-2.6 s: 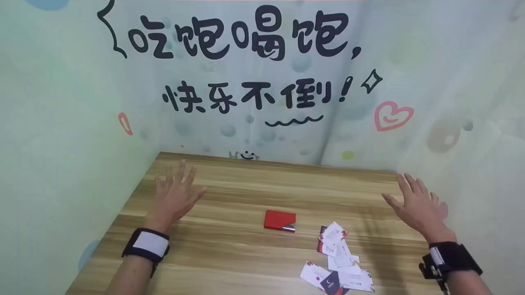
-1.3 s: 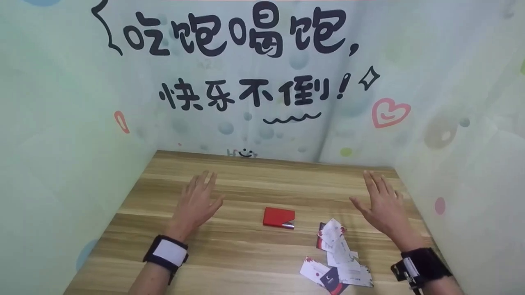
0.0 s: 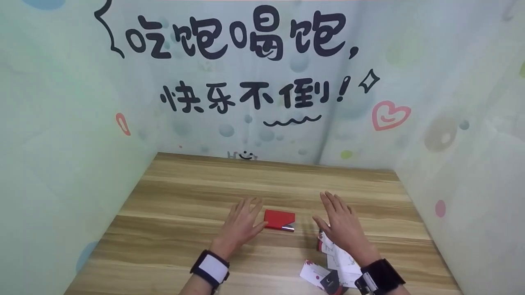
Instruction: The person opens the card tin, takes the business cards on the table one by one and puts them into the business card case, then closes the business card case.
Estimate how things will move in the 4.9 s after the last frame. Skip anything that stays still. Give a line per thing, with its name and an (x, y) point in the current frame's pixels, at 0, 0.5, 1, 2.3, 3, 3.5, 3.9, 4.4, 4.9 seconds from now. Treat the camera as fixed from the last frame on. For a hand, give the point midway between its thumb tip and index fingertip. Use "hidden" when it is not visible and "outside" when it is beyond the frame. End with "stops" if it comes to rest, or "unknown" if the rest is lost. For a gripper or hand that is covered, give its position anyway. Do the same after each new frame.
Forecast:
left hand: (264, 205) (271, 213) (273, 217) (274, 215) (275, 204) (271, 198) (275, 205) stops
right hand: (317, 200) (306, 207) (296, 215) (291, 228) stops

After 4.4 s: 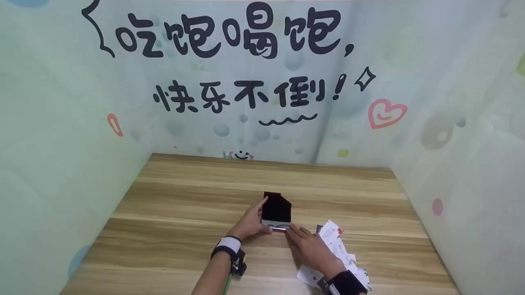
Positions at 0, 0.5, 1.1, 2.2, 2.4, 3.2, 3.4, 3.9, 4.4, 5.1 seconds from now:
white card with red flowers: (330, 231) (330, 231) hidden (330, 229) (329, 229) (319, 221) (313, 216) (297, 209) (286, 208) (276, 207)
right hand: (288, 230) (288, 230) (309, 217) (328, 232) (326, 233) (323, 224) (318, 217) (304, 206) (296, 204) (284, 202)

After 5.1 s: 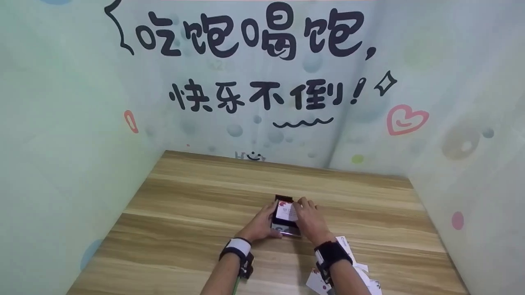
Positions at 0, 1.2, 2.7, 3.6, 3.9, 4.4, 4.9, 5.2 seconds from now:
white card with red flowers: (287, 211) (281, 220) (284, 224) stops
right hand: (295, 206) (290, 214) (294, 214) (335, 237) (336, 244) stops

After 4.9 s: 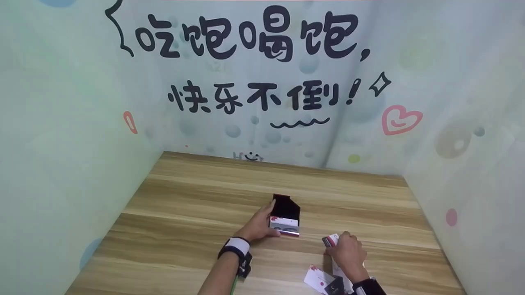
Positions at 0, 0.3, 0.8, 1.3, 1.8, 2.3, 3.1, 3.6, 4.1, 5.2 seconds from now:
white card with red and dark stripes: (331, 242) (331, 242) (332, 241) (324, 226) (302, 214) (286, 212) (279, 214) (278, 216) (281, 219) (283, 221)
right hand: (333, 242) (333, 241) (334, 235) (324, 221) (304, 211) (286, 209) (280, 209) (279, 216) (281, 220) (285, 223)

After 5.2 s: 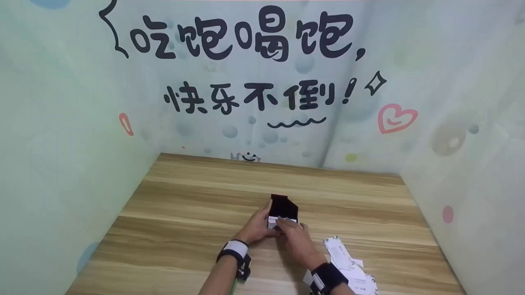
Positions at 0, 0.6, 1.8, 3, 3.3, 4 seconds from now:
white card with green patterned edges: (336, 250) hidden (338, 252) (331, 250) (329, 248) (309, 224)
right hand: (283, 223) (303, 213) (341, 254) (338, 255) (336, 252) (318, 222)

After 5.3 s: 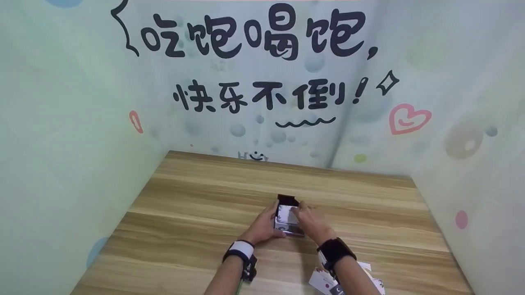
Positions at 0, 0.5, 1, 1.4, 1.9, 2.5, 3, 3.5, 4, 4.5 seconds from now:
right hand: (295, 209) (298, 211) (300, 214) (296, 217) (294, 219) (297, 226) (303, 231) (313, 261) (341, 284) (350, 282)

